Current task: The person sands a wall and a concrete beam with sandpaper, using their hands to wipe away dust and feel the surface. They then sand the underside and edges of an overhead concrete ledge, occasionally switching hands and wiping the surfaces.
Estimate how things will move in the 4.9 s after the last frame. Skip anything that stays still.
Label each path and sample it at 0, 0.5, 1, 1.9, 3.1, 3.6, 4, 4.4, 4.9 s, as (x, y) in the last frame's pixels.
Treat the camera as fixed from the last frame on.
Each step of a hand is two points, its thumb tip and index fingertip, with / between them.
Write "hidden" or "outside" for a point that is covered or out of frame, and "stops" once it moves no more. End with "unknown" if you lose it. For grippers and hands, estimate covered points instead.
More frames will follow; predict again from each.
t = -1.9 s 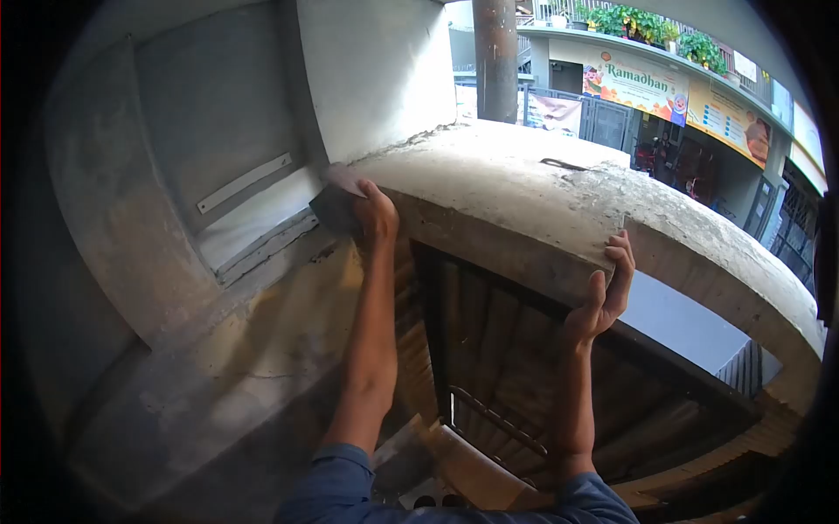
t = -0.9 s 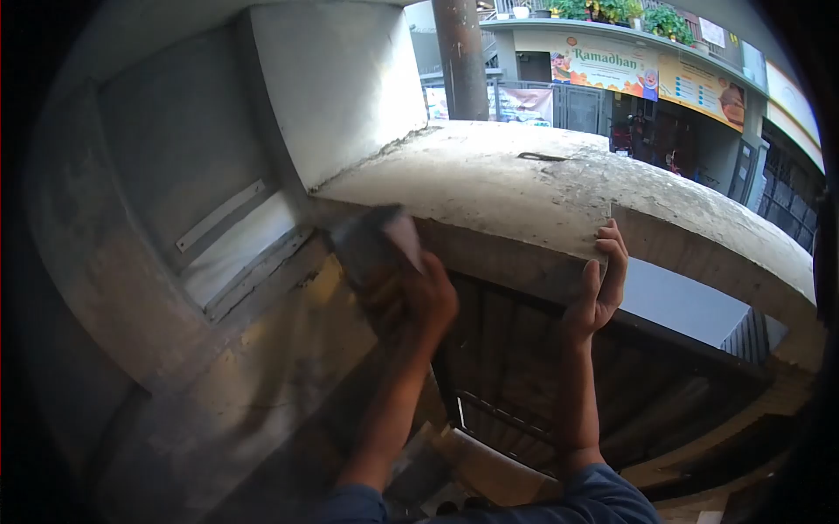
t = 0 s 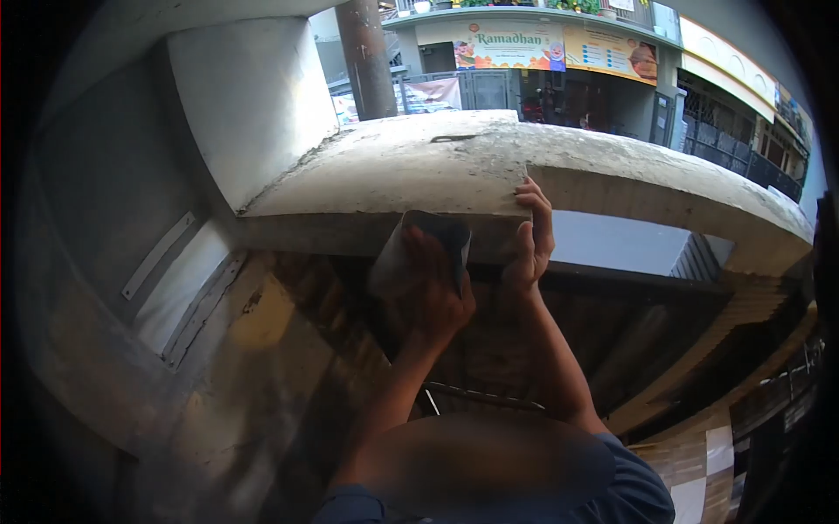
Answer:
folded sandpaper sheet: (419, 254) (495, 209) (550, 328) (575, 385) (536, 384) (533, 369) (571, 348) (568, 275) (535, 276)
left hand: (460, 264)/(423, 229) (522, 262)/(506, 214) (533, 367)/(551, 336) (476, 285)/(444, 241) (538, 362)/(533, 317) (536, 391)/(522, 346) (559, 368)/(547, 323) (559, 304)/(541, 254) (545, 214)/(511, 157)
right hand: (524, 223)/(522, 198) (562, 320)/(562, 294) (536, 393)/(553, 382) (569, 387)/(568, 382) (526, 388)/(540, 370) (522, 375)/(552, 353) (587, 377)/(573, 342) (536, 339)/(562, 261) (552, 256)/(588, 223)

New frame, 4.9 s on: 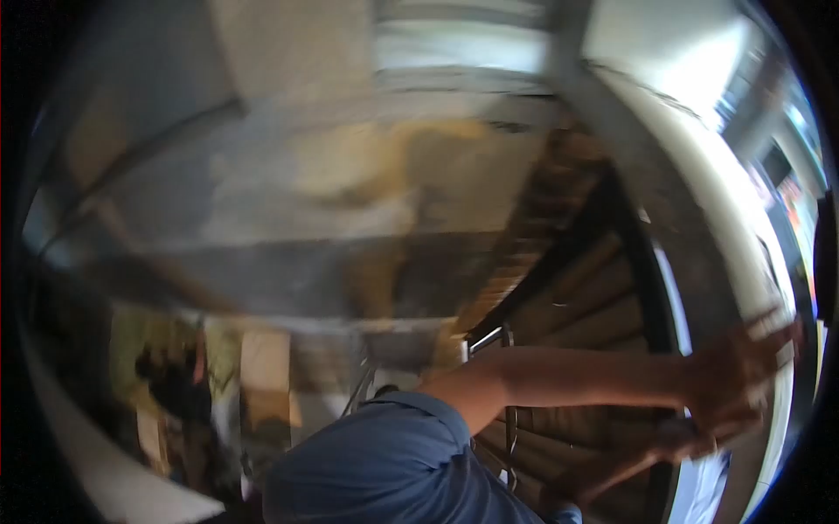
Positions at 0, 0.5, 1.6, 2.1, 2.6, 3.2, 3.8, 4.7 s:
folded sandpaper sheet: (676, 434) (690, 416) (616, 494) (603, 510) (594, 510) outside (728, 447) (739, 462)
left hand: (748, 439)/(789, 367) (747, 433)/(777, 360) (757, 415)/(776, 362) (754, 411)/(769, 366) (750, 417)/(763, 378) (753, 424)/(773, 376) (753, 417)/(770, 380) (749, 410)/(770, 381)
right hand: (702, 450)/(726, 463) (700, 429)/(725, 431) (630, 513)/(639, 496) outside/(617, 519) outside outside (720, 437)/(752, 415) (724, 438)/(757, 437)

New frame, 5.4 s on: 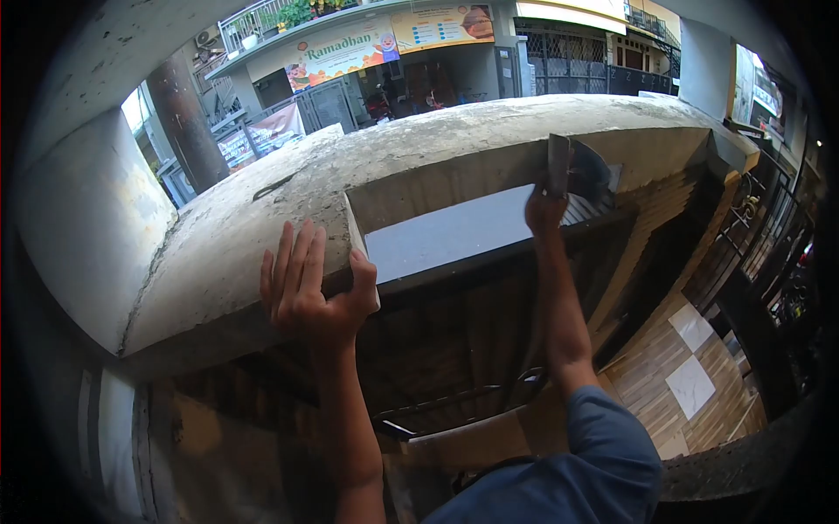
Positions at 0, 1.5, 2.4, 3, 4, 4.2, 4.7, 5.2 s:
folded sandpaper sheet: (574, 170) (524, 170) (441, 203) (396, 233) (426, 210) (600, 169) (538, 160) (459, 191)
right hand: (534, 175)/(546, 153) (476, 184)/(489, 164) (430, 207)/(421, 190) (413, 233)/(407, 222) (432, 209)/(420, 190) (546, 166)/(551, 156) (529, 175)/(524, 154) (466, 197)/(460, 171)

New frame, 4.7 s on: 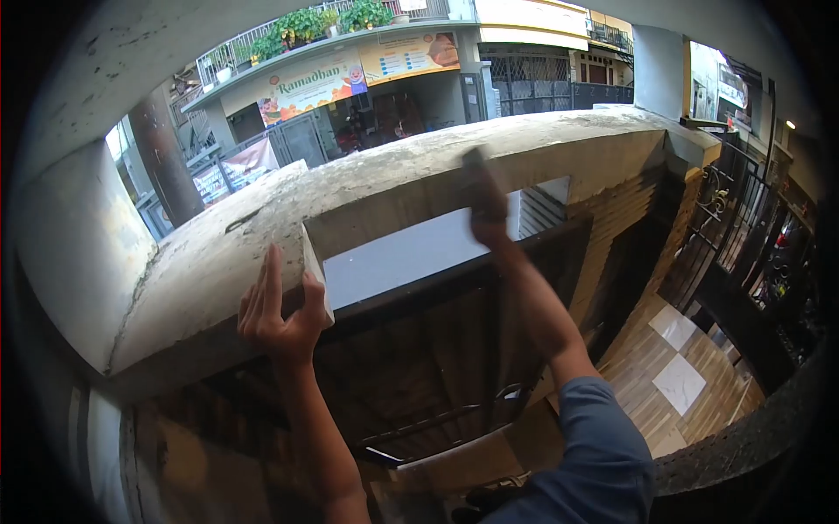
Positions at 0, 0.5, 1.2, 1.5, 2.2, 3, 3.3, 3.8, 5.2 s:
folded sandpaper sheet: (481, 181) (408, 217) (450, 173) (461, 186) (592, 153) (578, 170) (385, 230) (465, 194) (568, 163)
right hand: (474, 196)/(467, 177) (415, 222)/(409, 198) (420, 216)/(423, 193) (459, 200)/(450, 191) (565, 153)/(565, 138) (540, 191)/(543, 180) (398, 240)/(393, 212) (427, 229)/(433, 200) (520, 175)/(528, 169)

